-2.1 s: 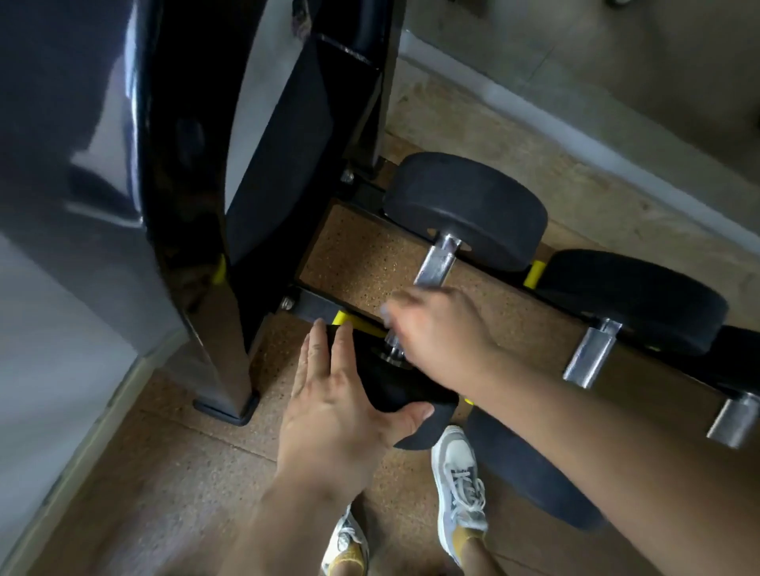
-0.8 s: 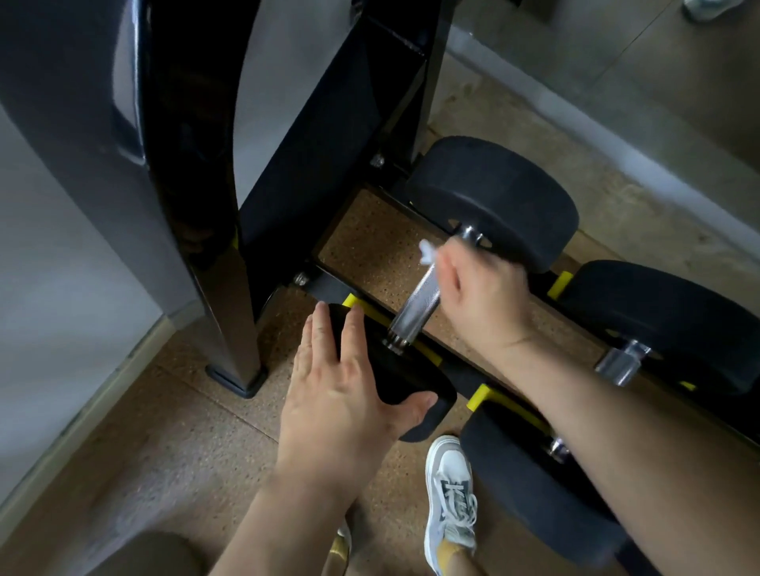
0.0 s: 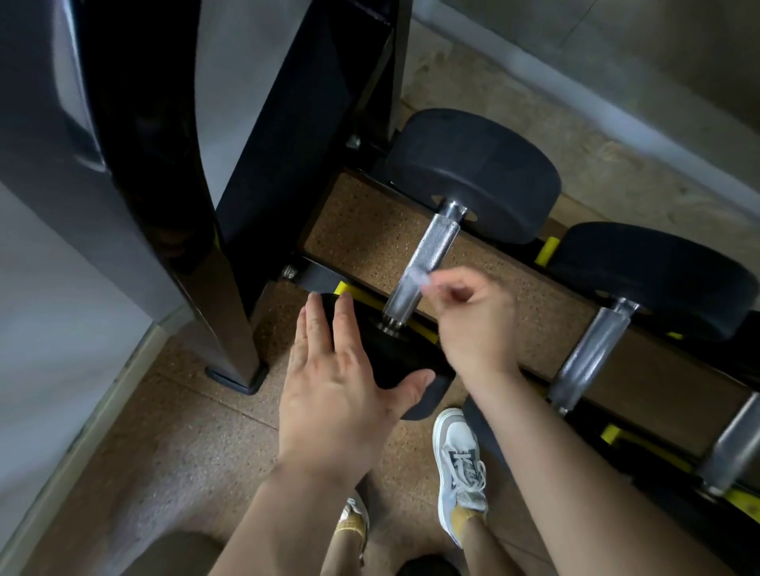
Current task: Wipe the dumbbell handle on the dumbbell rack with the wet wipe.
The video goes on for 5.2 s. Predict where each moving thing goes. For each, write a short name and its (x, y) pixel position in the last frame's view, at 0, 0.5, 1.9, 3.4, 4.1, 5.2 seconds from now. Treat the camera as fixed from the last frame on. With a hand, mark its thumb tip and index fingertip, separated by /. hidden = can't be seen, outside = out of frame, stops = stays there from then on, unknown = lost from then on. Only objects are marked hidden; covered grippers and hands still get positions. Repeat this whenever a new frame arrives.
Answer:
white wet wipe: (419, 278) (421, 322) (406, 276) (436, 261) (459, 211) (420, 257)
left hand: (438, 364)/(340, 272) (408, 320)/(427, 309) (411, 262)/(415, 256) (418, 259)/(426, 257) (454, 213)/(449, 211) (441, 383)/(358, 285)
right hand: (421, 278)/(422, 280) (409, 323)/(409, 320) (403, 279)/(413, 287) (431, 305)/(433, 283) (469, 286)/(460, 244) (436, 254)/(422, 238)

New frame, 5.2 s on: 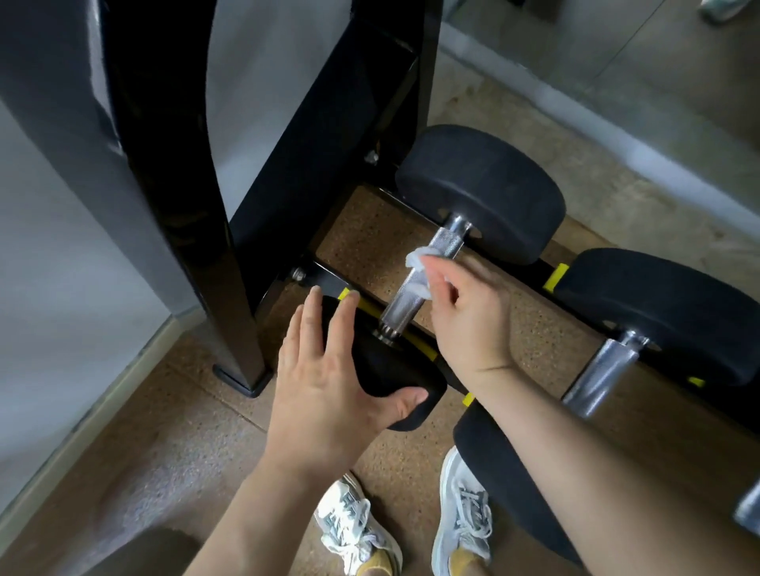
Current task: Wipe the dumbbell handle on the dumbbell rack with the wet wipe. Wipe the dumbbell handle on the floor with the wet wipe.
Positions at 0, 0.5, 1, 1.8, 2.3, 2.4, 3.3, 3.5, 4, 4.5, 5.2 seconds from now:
white wet wipe: (420, 268) (445, 278) (413, 335) (434, 382) (516, 561) hidden hidden hidden hidden hidden outside
left hand: (424, 393)/(354, 287) (433, 395)/(358, 291) (424, 391)/(360, 296) (408, 382)/(334, 292) unknown
right hand: (436, 266)/(423, 250) (452, 280)/(449, 290) (411, 334)/(413, 344) (389, 312)/(385, 303) (476, 522)/(428, 476) unknown

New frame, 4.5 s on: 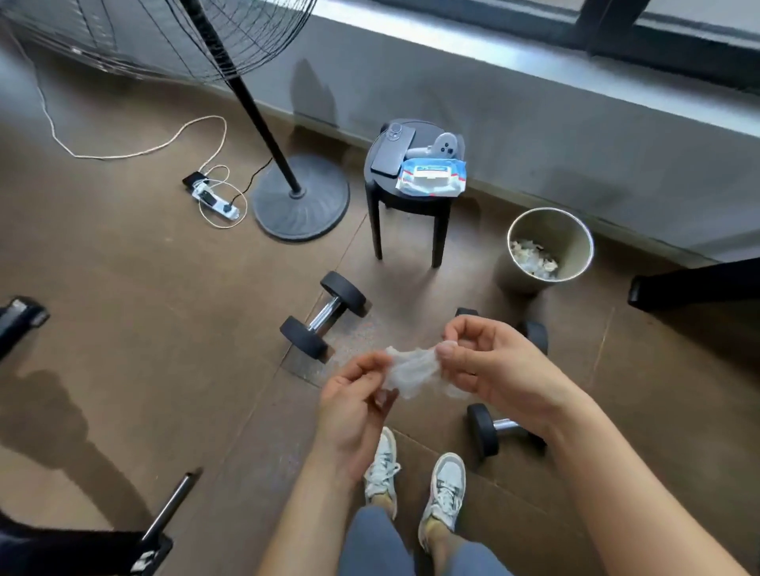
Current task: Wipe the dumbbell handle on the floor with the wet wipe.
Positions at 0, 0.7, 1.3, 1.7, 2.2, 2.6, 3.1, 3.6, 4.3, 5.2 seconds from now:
white wet wipe: (414, 371) (321, 354) (337, 330) (349, 327) (329, 333) (333, 341) (341, 332) (345, 334) (357, 326) (361, 330)
black dumbbell with chrome handle: (324, 315) (324, 315) (324, 317) (335, 325) (341, 328) (342, 331) (347, 334) (351, 339) (348, 340) (354, 344)
left hand: (390, 376)/(398, 371) (317, 353)/(326, 338) (305, 344)/(318, 337) (326, 370)/(335, 355) (332, 361)/(322, 328) (334, 364)/(323, 337) (338, 372)/(329, 345) (339, 370)/(336, 353) (336, 369)/(333, 351) (342, 378)/(342, 366)
right hand: (434, 354)/(450, 348) (325, 350)/(325, 349) (340, 331)/(337, 325) (353, 325)/(352, 325) (337, 340)/(329, 338) (336, 339)/(332, 338) (351, 338)/(342, 331) (358, 344)/(348, 334) (360, 327)/(358, 324) (358, 342)/(353, 340)

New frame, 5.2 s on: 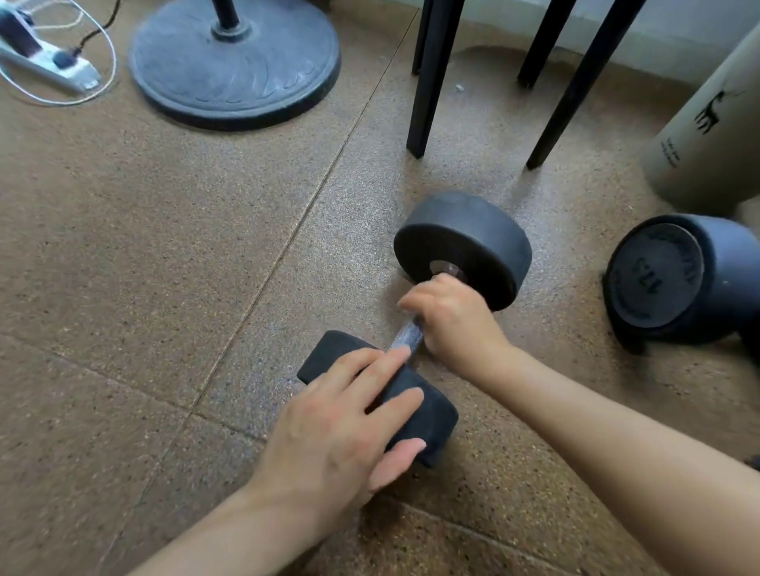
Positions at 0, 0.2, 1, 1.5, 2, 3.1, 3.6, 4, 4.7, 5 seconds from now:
white wet wipe: (426, 284) (429, 286) (437, 349) (453, 369) (506, 343) (513, 406) (503, 418) (519, 348) (524, 357) (512, 370)
black dumbbell with chrome handle: (419, 321) (426, 327) (459, 343) (484, 358) (505, 378) (520, 380) (514, 378) (511, 381) (502, 371) (487, 362)
left hand: (416, 436)/(404, 389) (422, 446)/(418, 398) (464, 479)/(474, 449) (507, 496)/(500, 470) (551, 525)/(544, 486) (541, 525)/(550, 488) (524, 504)/(540, 474) (524, 503)/(539, 477) (487, 476)/(499, 460) (455, 441)/(454, 431)
right hand: (420, 319)/(406, 313) (441, 299)/(427, 296) (465, 349)/(450, 352) (477, 374)/(460, 373) (521, 351)/(501, 352) (526, 410)/(513, 408) (508, 406)/(497, 411) (517, 344)/(511, 346) (533, 342)/(524, 340) (510, 352)/(512, 356)

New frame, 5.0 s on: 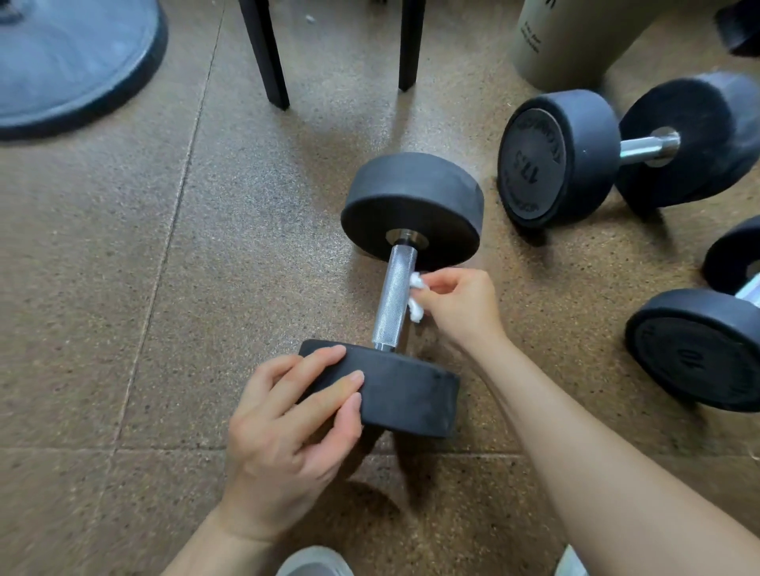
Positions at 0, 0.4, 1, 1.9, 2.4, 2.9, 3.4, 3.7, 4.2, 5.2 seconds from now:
white wet wipe: (417, 296) (391, 314) (344, 317) (468, 175) outside outside outside outside outside outside
black dumbbell with chrome handle: (394, 297) (374, 290) (353, 285) (321, 278) stops
smaller black dumbbell with chrome handle: (745, 300) (745, 300) (745, 300) (745, 300) (745, 300) (745, 300) (745, 300) (745, 300) (745, 300) outside
left hand: (352, 383)/(356, 373) (353, 374)/(301, 365) (353, 381)/(267, 340) (474, 149)/(446, 157) outside outside outside outside outside outside
right hand: (412, 279)/(412, 283) (381, 310)/(384, 310) (349, 305)/(339, 306) (451, 162)/(435, 213) outside outside outside outside outside outside

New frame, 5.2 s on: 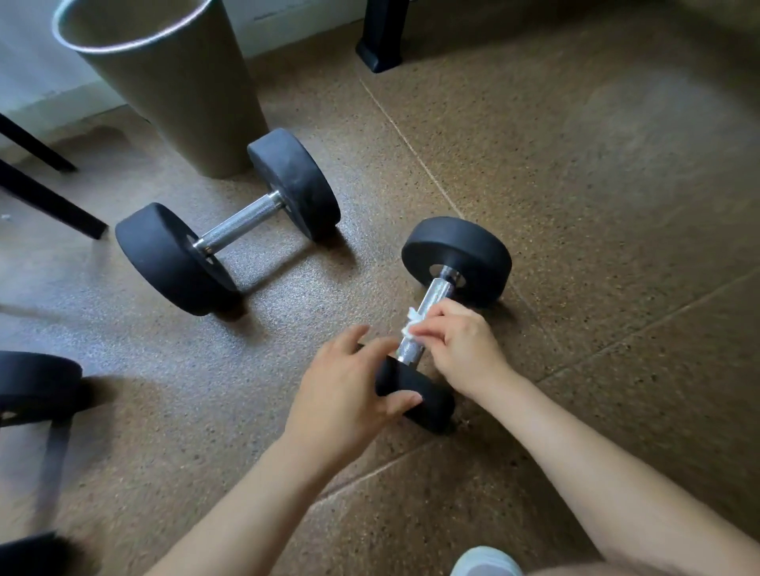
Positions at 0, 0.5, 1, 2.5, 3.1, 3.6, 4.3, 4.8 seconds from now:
white wet wipe: (413, 323) (421, 302) (434, 290) (401, 288) (402, 281) (388, 322) (413, 279) (426, 305)
smaller black dumbbell with chrome handle: (424, 321) (421, 325) (425, 323) (393, 310) (381, 300) (384, 301) (401, 314) (432, 327)
left hand: (419, 397)/(405, 348) (419, 392)/(376, 320) (424, 397)/(371, 320) (402, 397)/(353, 341) (369, 376)/(329, 303) (379, 381)/(335, 311) (372, 369)/(365, 340) (429, 410)/(373, 336)
right hand: (416, 333)/(412, 332) (426, 295)/(424, 300) (439, 282)/(433, 287) (420, 290)/(409, 286) (406, 282)/(403, 276) (389, 312)/(393, 319) (422, 285)/(418, 288) (428, 303)/(431, 303)

